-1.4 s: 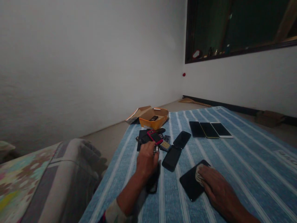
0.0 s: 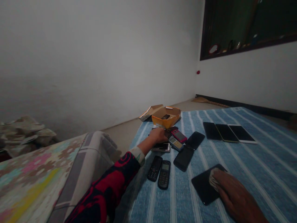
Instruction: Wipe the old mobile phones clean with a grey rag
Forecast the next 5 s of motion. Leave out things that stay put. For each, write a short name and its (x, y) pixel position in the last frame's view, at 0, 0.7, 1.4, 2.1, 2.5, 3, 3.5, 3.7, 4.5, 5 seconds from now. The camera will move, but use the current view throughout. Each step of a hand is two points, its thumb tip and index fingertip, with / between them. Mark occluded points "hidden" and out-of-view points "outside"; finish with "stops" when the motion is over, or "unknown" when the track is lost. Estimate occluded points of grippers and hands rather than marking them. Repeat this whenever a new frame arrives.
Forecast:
black smartphone with thick rounded bezel: (184, 158) (184, 158) (184, 158) (186, 156) (187, 156) (187, 152) (188, 153) (188, 153) (188, 161) (187, 159)
small dark grey phone: (167, 133) (169, 137) stops
left hand: (167, 139)/(165, 134) (173, 144)/(168, 142) (169, 148)/(166, 143) (184, 166)/(178, 155) (183, 167)/(180, 150) (186, 161)/(179, 148) (187, 162)/(178, 149) (187, 163)/(178, 149) (185, 174)/(179, 154) (174, 167)/(178, 154)

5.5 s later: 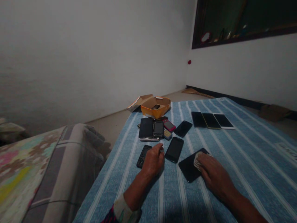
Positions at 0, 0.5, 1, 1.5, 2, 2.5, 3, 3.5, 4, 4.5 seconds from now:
grey rag: (198, 161) (193, 162) (200, 157) (194, 157) (191, 158) (195, 154) (203, 149) (191, 155) (203, 150) (191, 157)
large black smartphone: (193, 165) (195, 164) (194, 163) (194, 163) (210, 156) (208, 155) (199, 159) (209, 154) (198, 159) (210, 154)
left hand: (162, 152)/(166, 145) (184, 182)/(183, 163) (186, 179)/(184, 161) (185, 175)/(185, 159) (191, 169)/(188, 152) (190, 171)/(187, 151) (189, 171)/(186, 152) (190, 169)/(189, 152) (189, 169)/(188, 152) (191, 168)/(192, 153)
right hand: (202, 167)/(196, 159) (200, 170)/(190, 163) (205, 164)/(197, 155) (201, 163)/(192, 155) (198, 162)/(190, 154) (198, 160)/(190, 152) (208, 154)/(200, 147) (199, 160)/(191, 151) (207, 156)/(200, 147) (198, 162)/(188, 153)

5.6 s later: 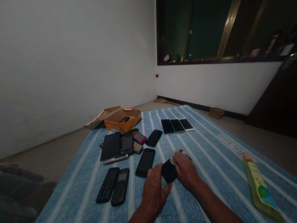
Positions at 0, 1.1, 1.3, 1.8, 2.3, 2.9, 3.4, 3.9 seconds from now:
grey rag: (173, 159) (162, 174) (162, 174) (164, 173) (165, 169) (165, 175) (164, 171) (164, 172)
large black smartphone: (171, 169) (178, 161) stops
right hand: (177, 163)/(171, 158) (165, 179)/(154, 176) (165, 179)/(154, 176) (167, 182)/(155, 181) (164, 179)/(153, 178) (171, 184)/(164, 188) (164, 178)/(153, 174) (167, 181)/(154, 178)

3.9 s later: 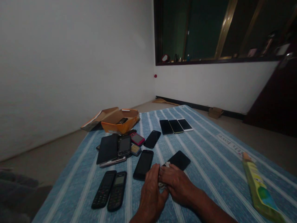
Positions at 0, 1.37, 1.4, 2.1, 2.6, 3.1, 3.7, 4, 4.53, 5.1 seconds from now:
grey rag: (162, 175) (177, 158) (176, 158) (170, 162) (173, 162) (169, 163) (173, 160) (170, 163) (174, 159) (174, 160)
large black smartphone: (177, 163) (172, 170) stops
left hand: (162, 187)/(158, 166) (162, 187)/(159, 167) (162, 187)/(159, 167) (162, 187)/(161, 166) (162, 187)/(161, 167) (163, 187)/(162, 167) (164, 188)/(163, 168) (165, 188)/(164, 168) (166, 189)/(166, 171) (166, 190)/(166, 172)
right hand: (165, 184)/(152, 181) (181, 160)/(174, 155) (181, 160)/(174, 155) (174, 166)/(166, 162) (177, 167)/(169, 162) (174, 168)/(167, 164) (177, 165)/(169, 161) (175, 166)/(168, 161) (178, 162)/(171, 158) (178, 163)/(172, 160)

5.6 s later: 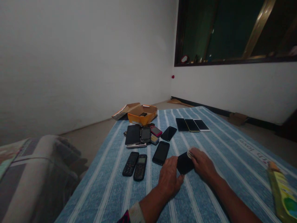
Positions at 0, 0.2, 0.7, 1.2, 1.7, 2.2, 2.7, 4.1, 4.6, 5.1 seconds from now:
grey rag: (189, 154) (183, 158) (190, 153) (178, 164) (180, 168) (180, 163) (181, 162) (201, 152) (202, 154) (193, 159)
large black smartphone: (186, 162) (187, 162) (186, 162) (192, 158) (190, 160) (191, 159) (192, 158) stops
left hand: (181, 175)/(181, 161) (181, 176)/(182, 163) (181, 177)/(181, 163) (182, 177)/(178, 158) (183, 182)/(178, 159) (182, 179)/(176, 158) (182, 176)/(178, 157) (185, 171)/(184, 157) stops
right hand: (193, 157)/(187, 152) (188, 161)/(181, 155) (193, 156)/(188, 152) (181, 169)/(171, 161) (181, 175)/(169, 168) (179, 172)/(168, 166) (181, 170)/(170, 166) (204, 158)/(197, 153) (206, 160)/(198, 154) (196, 167)/(190, 164)

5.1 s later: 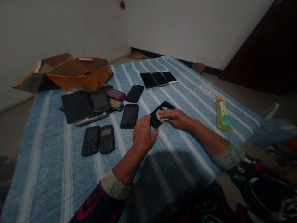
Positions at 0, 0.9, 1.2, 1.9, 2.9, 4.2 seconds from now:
grey rag: (161, 115) (154, 122) (151, 124) (153, 124) (150, 125) (155, 114)
large black smartphone: (161, 114) (161, 112) (160, 113) (159, 114) (160, 114) (156, 119)
left hand: (156, 128)/(154, 118) (152, 132)/(151, 116) (148, 131)/(146, 115) (145, 132)/(145, 116) (146, 128)/(144, 117) (152, 128)/(146, 116)
right hand: (164, 121)/(159, 121) (158, 129)/(154, 131) (155, 131)/(150, 135) (157, 129)/(153, 133) (153, 131)/(147, 134) (158, 116)/(151, 116)

